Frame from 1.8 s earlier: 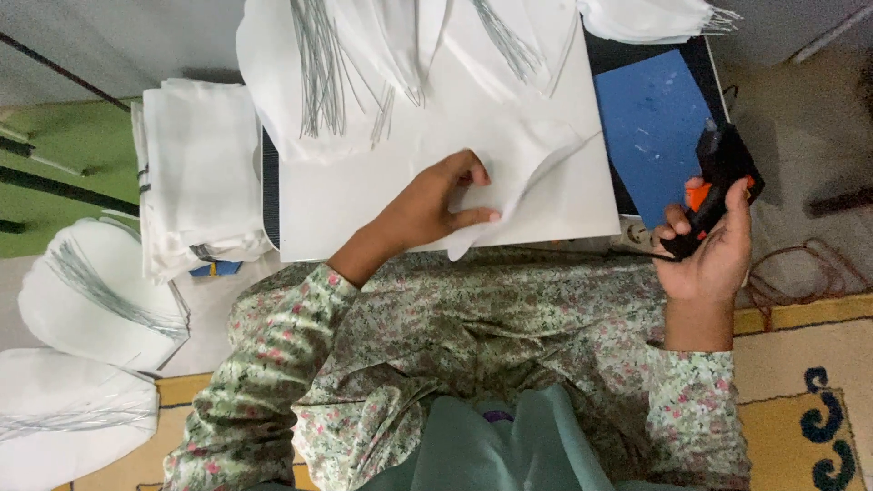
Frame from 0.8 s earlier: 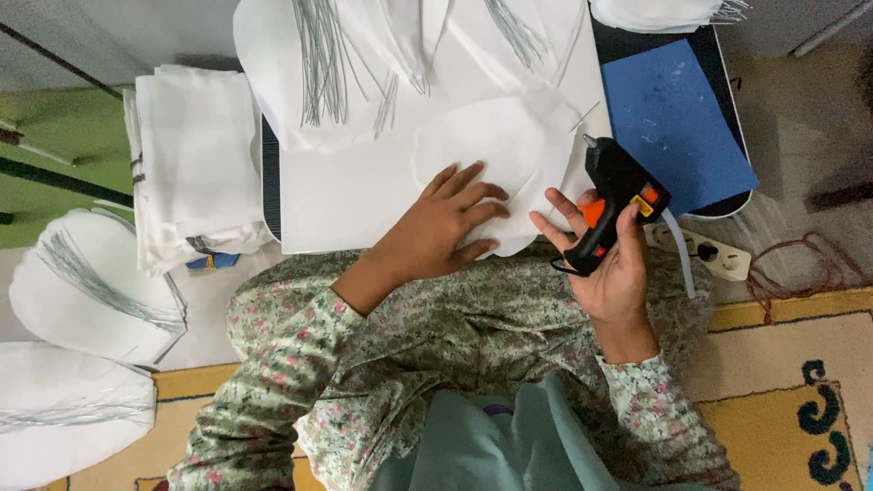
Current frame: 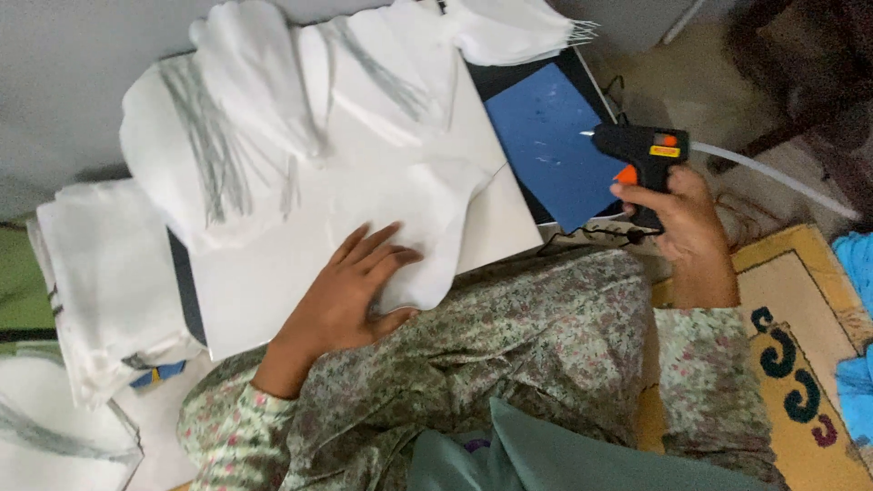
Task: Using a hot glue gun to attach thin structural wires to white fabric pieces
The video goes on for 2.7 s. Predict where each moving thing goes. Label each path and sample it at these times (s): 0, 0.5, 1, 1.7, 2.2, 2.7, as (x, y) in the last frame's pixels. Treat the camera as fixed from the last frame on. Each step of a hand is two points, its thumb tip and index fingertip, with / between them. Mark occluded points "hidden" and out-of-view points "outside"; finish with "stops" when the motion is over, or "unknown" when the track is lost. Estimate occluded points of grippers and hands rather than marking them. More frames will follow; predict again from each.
black hot glue gun: (647, 154) (637, 156) (603, 161) (619, 153) stops
white fabric petal with a wire: (416, 229) (430, 228) (424, 230) (457, 230) (452, 228) (441, 233)
left hand: (414, 310)/(420, 258) (415, 310)/(423, 261) (423, 302)/(417, 251) (476, 192)/(474, 197) (463, 190)/(471, 199) (457, 188)/(472, 202)
right hand: (622, 192)/(632, 175) (621, 169)/(634, 179) (588, 194)/(624, 184) (596, 198)/(602, 186) (568, 201)/(569, 184) (514, 213)/(504, 195)

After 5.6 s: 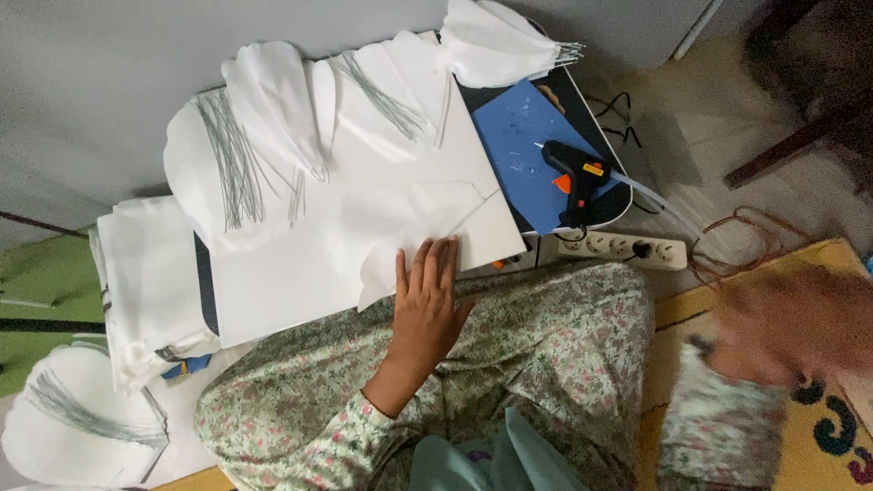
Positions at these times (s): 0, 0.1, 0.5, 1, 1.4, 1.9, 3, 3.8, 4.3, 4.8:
left hand: (474, 297)/(456, 238) (476, 298)/(454, 237) (479, 297)/(451, 231) (474, 302)/(450, 230) (464, 303)/(439, 233) (443, 314)/(426, 247) (472, 324)/(445, 242) (468, 311)/(439, 239) (458, 304)/(435, 238) (464, 307)/(439, 237)
right hand: (778, 304)/(777, 300) (635, 256)/(624, 251) (461, 250)/(456, 221) (467, 244)/(472, 211) (468, 249)/(470, 213) (469, 251)/(480, 213) (547, 205)/(543, 202) (462, 263)/(466, 218) (472, 258)/(485, 218) (464, 248)/(472, 209)

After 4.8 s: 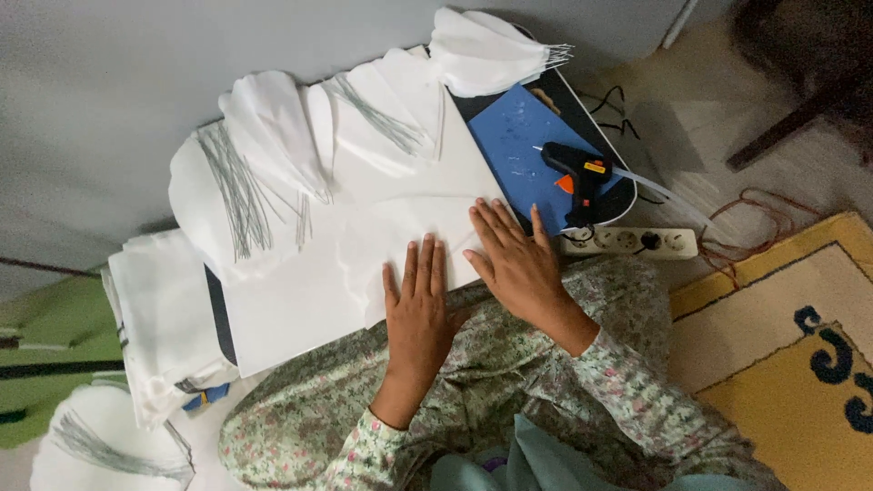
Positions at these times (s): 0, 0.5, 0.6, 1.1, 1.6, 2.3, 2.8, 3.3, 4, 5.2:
white fabric petal with a wire: (413, 243) (413, 243) (413, 243) (413, 243) (413, 243) (413, 243) (413, 243) (413, 243) (413, 243) (430, 253)
left hand: (469, 311)/(440, 242) (457, 310)/(420, 243) (457, 312)/(418, 244) (453, 313)/(416, 245) (479, 317)/(442, 239) (478, 303)/(454, 232) (450, 315)/(403, 254) (448, 332)/(396, 255) (462, 329)/(410, 256) (374, 222)/(372, 222)
right hand: (465, 252)/(472, 212) (476, 246)/(486, 205) (465, 251)/(480, 208) (472, 247)/(485, 202) (469, 250)/(481, 207) (537, 220)/(545, 207) (459, 271)/(466, 224) (450, 269)/(459, 223) (475, 253)/(482, 219) (468, 272)/(442, 289)

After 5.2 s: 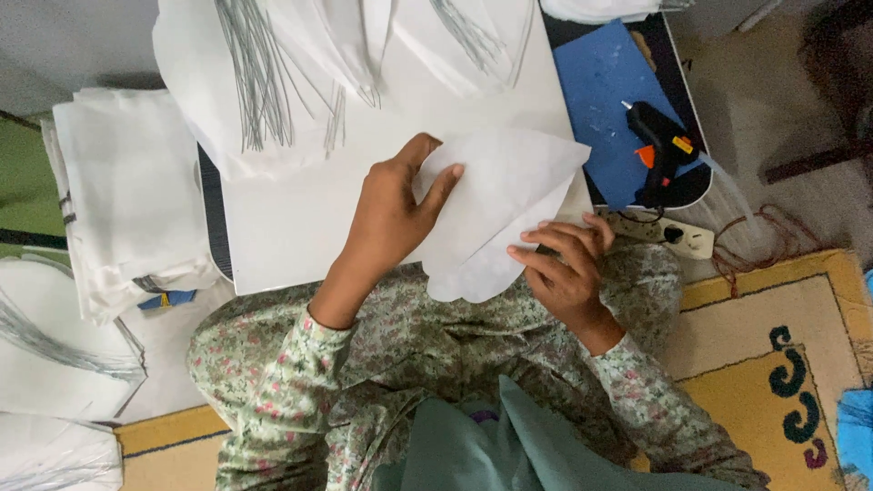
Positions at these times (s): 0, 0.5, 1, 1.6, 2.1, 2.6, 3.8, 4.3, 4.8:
white fabric petal with a wire: (494, 211) (494, 217) (487, 216) (478, 215) (533, 206) (526, 218) (489, 245) (486, 229) (487, 230)
left hand: (455, 165)/(446, 163) (458, 170)/(450, 169) (475, 175)/(461, 185) (424, 173)/(411, 152) (425, 212)/(388, 178) (508, 262)/(511, 230) (458, 221)/(452, 228) (458, 205)/(467, 193) (469, 206)/(475, 197)
right hand: (535, 241)/(506, 258) (529, 244)/(507, 257) (535, 244)/(503, 242) (536, 247)/(499, 248) (546, 223)/(540, 211) (553, 247)/(601, 162) (526, 209)/(533, 182) (512, 180)/(521, 176) (512, 179)/(510, 139)

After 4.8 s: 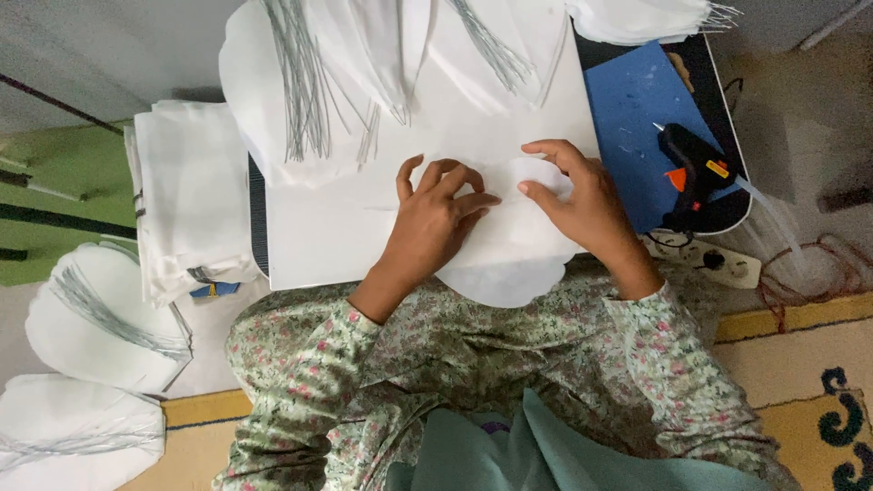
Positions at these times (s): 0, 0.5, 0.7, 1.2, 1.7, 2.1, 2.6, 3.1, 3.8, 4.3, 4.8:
white fabric petal with a wire: (499, 235) (504, 232) (505, 231) (504, 226) (507, 225) (533, 230) (576, 241) (566, 293) (536, 296) (527, 315) (511, 308)
left hand: (482, 210)/(489, 202) (483, 209)/(489, 204) (483, 207)/(492, 202) (480, 210)/(487, 192) (484, 209)/(491, 193) (503, 212)/(514, 190) (545, 223)/(533, 208) (536, 262)/(531, 258) (486, 265)/(506, 280) (506, 298)/(508, 292) (497, 305)/(497, 297)
right hand: (525, 187)/(523, 149) (527, 184)/(519, 145) (531, 178)/(524, 148) (523, 196)/(523, 193) (525, 200)/(525, 182) (547, 186)/(556, 127) (596, 209)/(615, 115) (597, 286)/(610, 170) (557, 291)/(552, 182) (571, 301)/(549, 191) (535, 292)/(534, 288)

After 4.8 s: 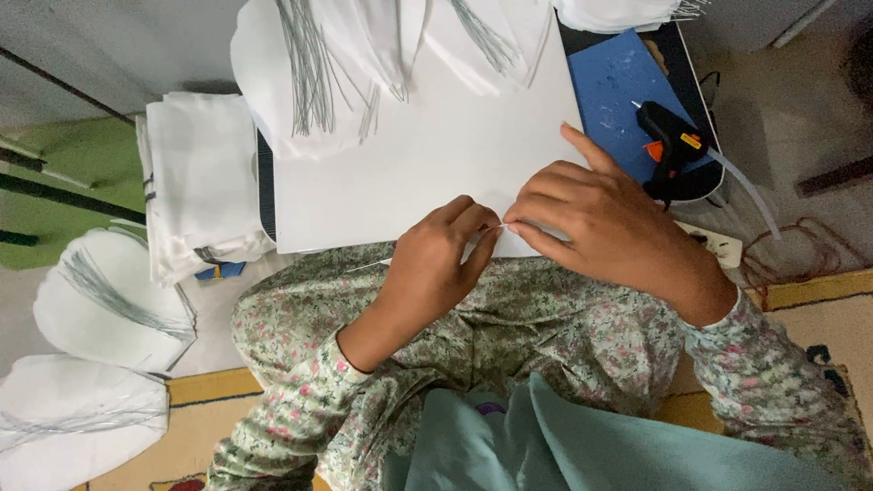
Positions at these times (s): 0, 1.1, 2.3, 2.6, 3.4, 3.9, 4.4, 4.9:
white fabric petal with a wire: (502, 237) (500, 220) (507, 226) (522, 220) (434, 173) (449, 170) (450, 163) (450, 160)
left hand: (490, 235)/(489, 228) (475, 222)/(471, 214) (466, 222)/(465, 213) (464, 231)/(467, 231) (460, 197)/(463, 195) (428, 188)/(437, 198) (370, 202)/(323, 172) (511, 259)/(460, 181)
right hand: (523, 222)/(522, 218) (536, 193)/(531, 180) (544, 173)/(554, 166) (556, 161)/(569, 154) (535, 217)/(528, 216) (552, 191)/(548, 189) (570, 166)/(569, 167) (498, 222)/(486, 182)

